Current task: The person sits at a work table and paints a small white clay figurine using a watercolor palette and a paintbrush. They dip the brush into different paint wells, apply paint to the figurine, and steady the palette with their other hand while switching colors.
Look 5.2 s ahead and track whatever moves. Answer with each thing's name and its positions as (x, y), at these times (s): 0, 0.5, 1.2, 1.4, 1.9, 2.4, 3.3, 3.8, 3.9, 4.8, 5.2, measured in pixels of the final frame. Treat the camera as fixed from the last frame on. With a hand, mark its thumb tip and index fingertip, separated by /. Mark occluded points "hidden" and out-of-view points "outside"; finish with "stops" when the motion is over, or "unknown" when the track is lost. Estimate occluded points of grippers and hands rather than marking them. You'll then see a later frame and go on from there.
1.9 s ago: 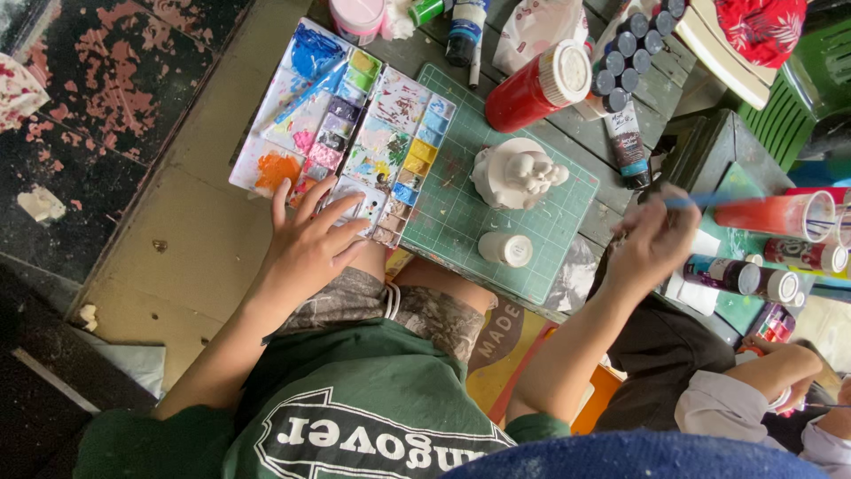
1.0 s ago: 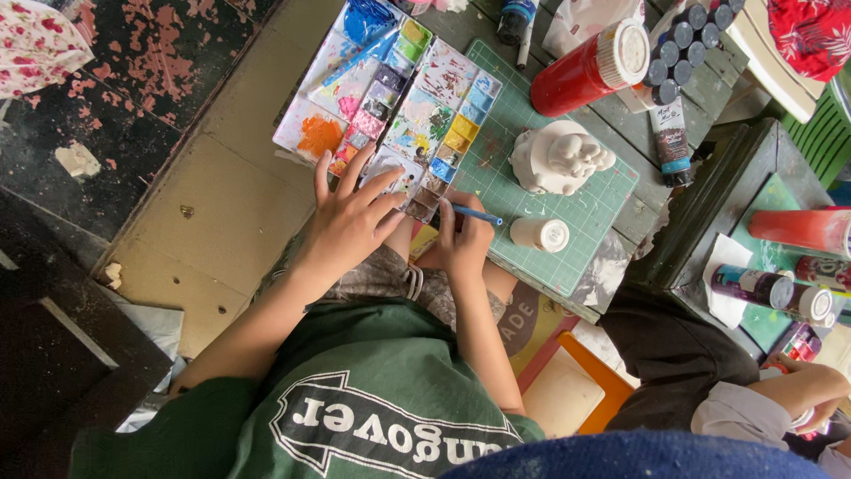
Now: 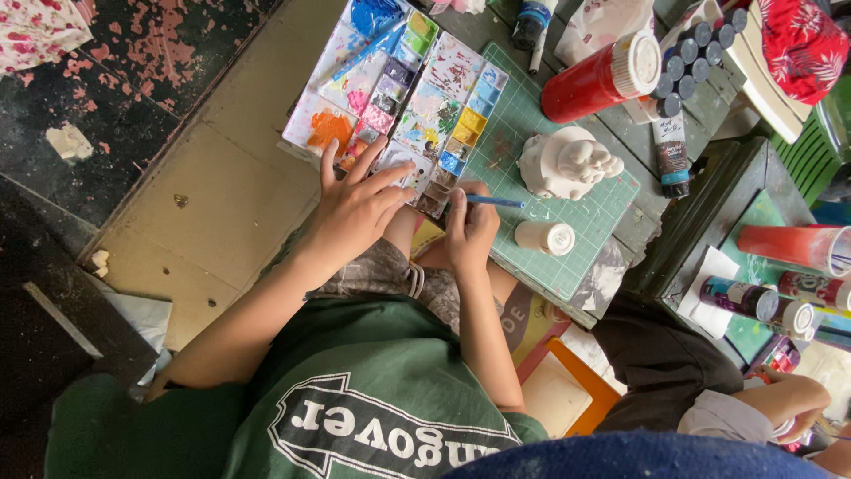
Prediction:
thin blue paintbrush: (484, 200) (478, 203) (498, 196) (501, 186) (468, 192) (451, 185) (475, 210) (493, 225) (491, 235) (488, 258) (459, 230)
left hand: (401, 203)/(406, 199) (403, 205)/(405, 197) (407, 208)/(404, 199) (407, 211)/(401, 201) (411, 213)/(403, 199) (411, 212)/(404, 197) (404, 210)/(399, 199) (406, 210)/(401, 198) (405, 213)/(399, 199) (419, 220)/(426, 211) (403, 210)/(402, 196)
right hand: (457, 188)/(455, 191) (453, 191)/(467, 194) (468, 190)/(475, 195) (468, 184)/(473, 189) (453, 194)/(463, 190) (444, 193)/(450, 184) (445, 198)/(454, 204) (466, 210)/(472, 211) (466, 218)/(477, 219) (465, 236)/(474, 236) (442, 221)/(453, 215)

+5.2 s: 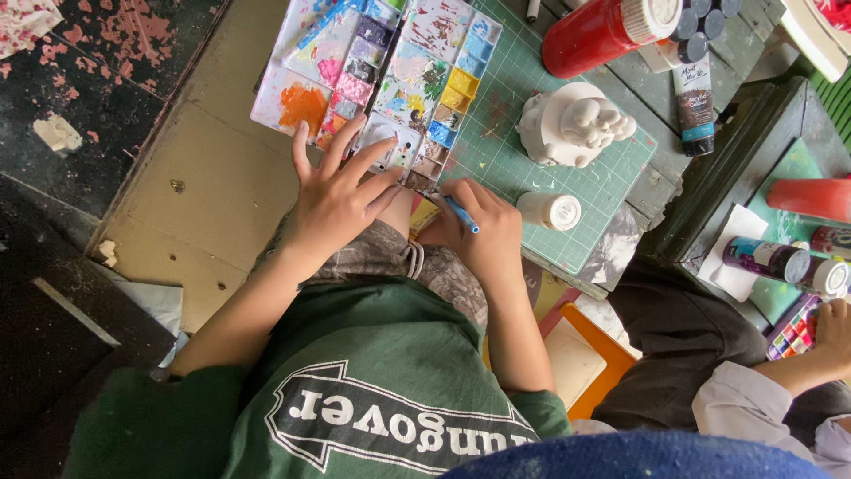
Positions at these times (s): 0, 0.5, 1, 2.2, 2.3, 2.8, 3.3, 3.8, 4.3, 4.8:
white folding watercolor palette: (378, 73) (378, 73) (378, 74) (380, 73) (380, 71) (382, 74) (382, 75) (392, 75) stops
thin blue paintbrush: (456, 209) (467, 200) (480, 212) (492, 240) (492, 240) (494, 242) (496, 241) (505, 241) stops
left hand: (397, 189)/(394, 174) (396, 188)/(393, 178) (398, 188)/(394, 179) (422, 200)/(416, 192) (420, 196)/(411, 196) (418, 195)/(418, 193) (423, 196)/(423, 191) (357, 166)/(337, 122) (361, 171)/(353, 142) (347, 175)/(342, 153)
right hand: (438, 200)/(449, 193) (437, 192)/(448, 189) (455, 198)/(464, 193) (474, 222)/(481, 214) (476, 221)/(482, 216) (475, 224)/(483, 217) (478, 222)/(486, 216) (486, 223)/(493, 217) stops

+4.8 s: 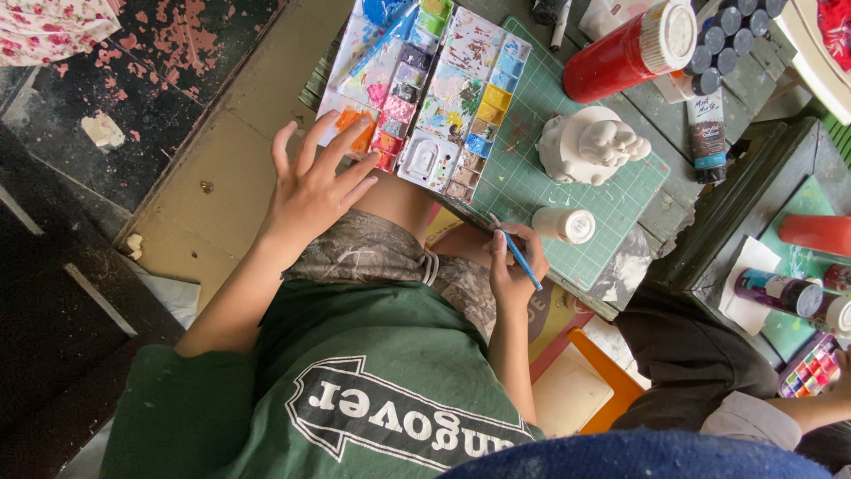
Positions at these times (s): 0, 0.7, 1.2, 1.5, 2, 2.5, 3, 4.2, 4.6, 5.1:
white folding watercolor palette: (425, 88) (428, 87) (434, 86) (433, 91) (439, 95) (441, 98) (440, 98) (437, 94) (432, 89) (432, 87)
thin blue paintbrush: (516, 253) (455, 197) (412, 157) (433, 171) (435, 164) (439, 173) (436, 165) (431, 171) (442, 162) (431, 167)
left hand: (372, 178)/(370, 157) (377, 176)/(370, 164) (379, 170)/(370, 168) (375, 171)/(371, 166) (380, 167)/(378, 167) (381, 169)/(379, 166) (379, 171)/(379, 161) (381, 167)/(379, 166) stops
right hand: (500, 233)/(506, 228) (429, 188)/(440, 181) (403, 160)/(410, 151) (402, 165)/(416, 172) (408, 157)/(422, 167) (411, 162)/(415, 175) (412, 162)/(429, 172) (408, 163)/(421, 174) (417, 158)/(428, 165) (410, 157)/(415, 160)

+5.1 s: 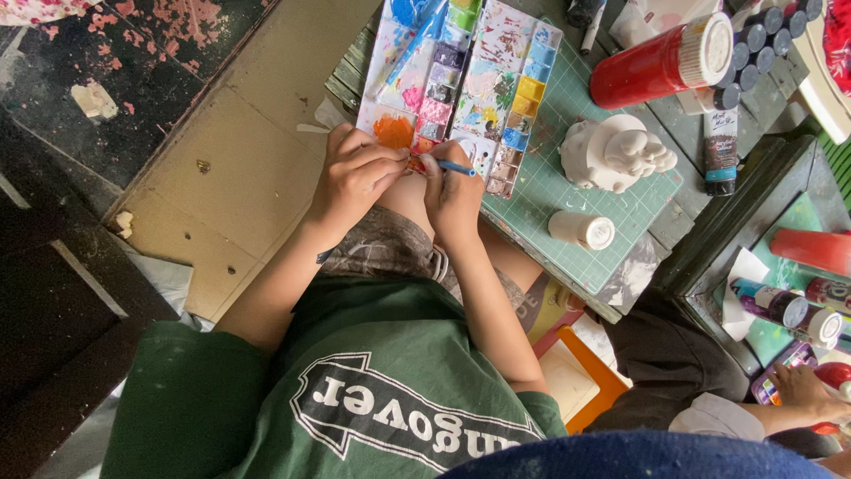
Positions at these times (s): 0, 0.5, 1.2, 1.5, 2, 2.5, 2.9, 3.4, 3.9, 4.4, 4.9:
thin blue paintbrush: (449, 165) (454, 197) (461, 174) (460, 176) (463, 166) (455, 170) (470, 159) (484, 157) (480, 160) stops
blue paintbrush with pale bristles: (410, 52) (410, 52) (410, 52) (410, 52) (410, 52) (410, 52) (410, 52) (410, 52) (410, 52) (410, 52) (426, 47)
left hand: (403, 169)/(399, 167) (406, 170)/(403, 166) (407, 165)/(396, 159) (408, 165)/(395, 158) (406, 167)/(395, 159) (404, 165)/(393, 140) (404, 168)/(392, 129) (393, 177)/(390, 132) (390, 160)/(414, 85) (395, 123)/(411, 92) (389, 123)/(405, 97)
right hand: (428, 154)/(433, 157) (435, 169)/(439, 165) (432, 166)/(435, 164) (434, 160)/(434, 156) (436, 157)/(434, 156) (427, 160)/(431, 161) (446, 150)/(438, 152) (457, 150)/(452, 155) stops

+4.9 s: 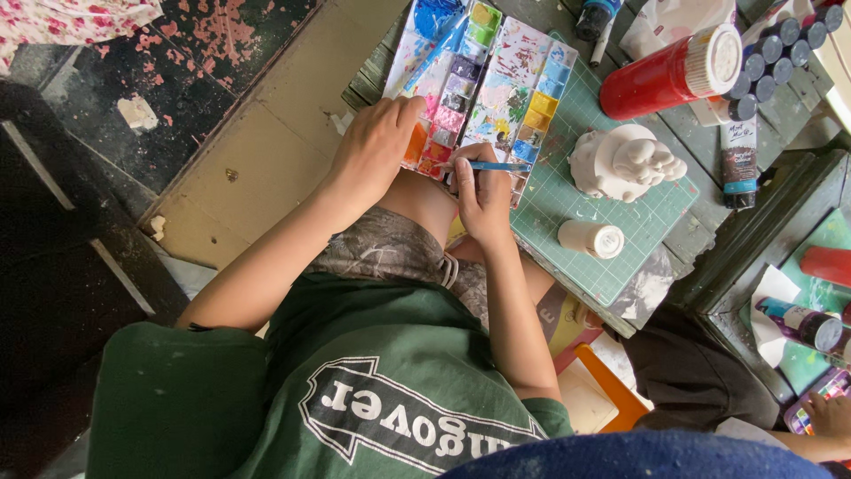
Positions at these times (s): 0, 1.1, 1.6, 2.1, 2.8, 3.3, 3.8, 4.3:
thin blue paintbrush: (484, 165) (486, 159) (480, 160) (481, 159) (483, 159) (433, 178) (408, 164) (423, 154)
blue paintbrush with pale bristles: (432, 56) (426, 51) (446, 79) (446, 77) (451, 74) (436, 73) stops
left hand: (400, 130)/(416, 105) (394, 126)/(398, 120) (396, 137)/(395, 127) (388, 131)/(394, 130) (397, 138)/(397, 133) (371, 128)/(366, 97) (382, 121)/(375, 96) (384, 121)/(380, 99)
right hand: (461, 159)/(455, 161) (460, 153)/(457, 156) (459, 155)/(455, 159) (458, 153)/(455, 158) (460, 149)/(453, 152) (407, 155)/(423, 145) (414, 136)/(418, 126) (409, 133)/(425, 127)

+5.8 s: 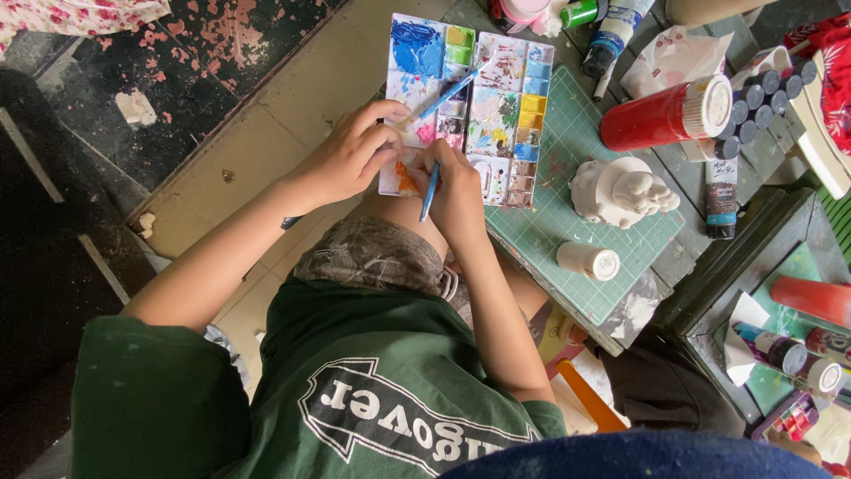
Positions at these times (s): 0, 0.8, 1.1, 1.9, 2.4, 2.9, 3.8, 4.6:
thin blue paintbrush: (429, 190) (417, 204) (408, 192) (427, 192) (437, 203) (430, 197) (450, 161) (457, 134)
left hand: (394, 154)/(393, 146) (393, 156)/(401, 147) (393, 158)/(402, 150) (392, 172)/(394, 175) (396, 172)/(396, 175) (399, 171)/(400, 170) (371, 140)/(379, 134) (336, 119)/(347, 121)
right hand: (412, 172)/(433, 166) (403, 170)/(424, 173) (403, 168)/(418, 167) (411, 169)/(431, 173) (409, 192)/(437, 183) (416, 180)/(433, 174) (452, 134)/(447, 120) (445, 109)/(460, 106)

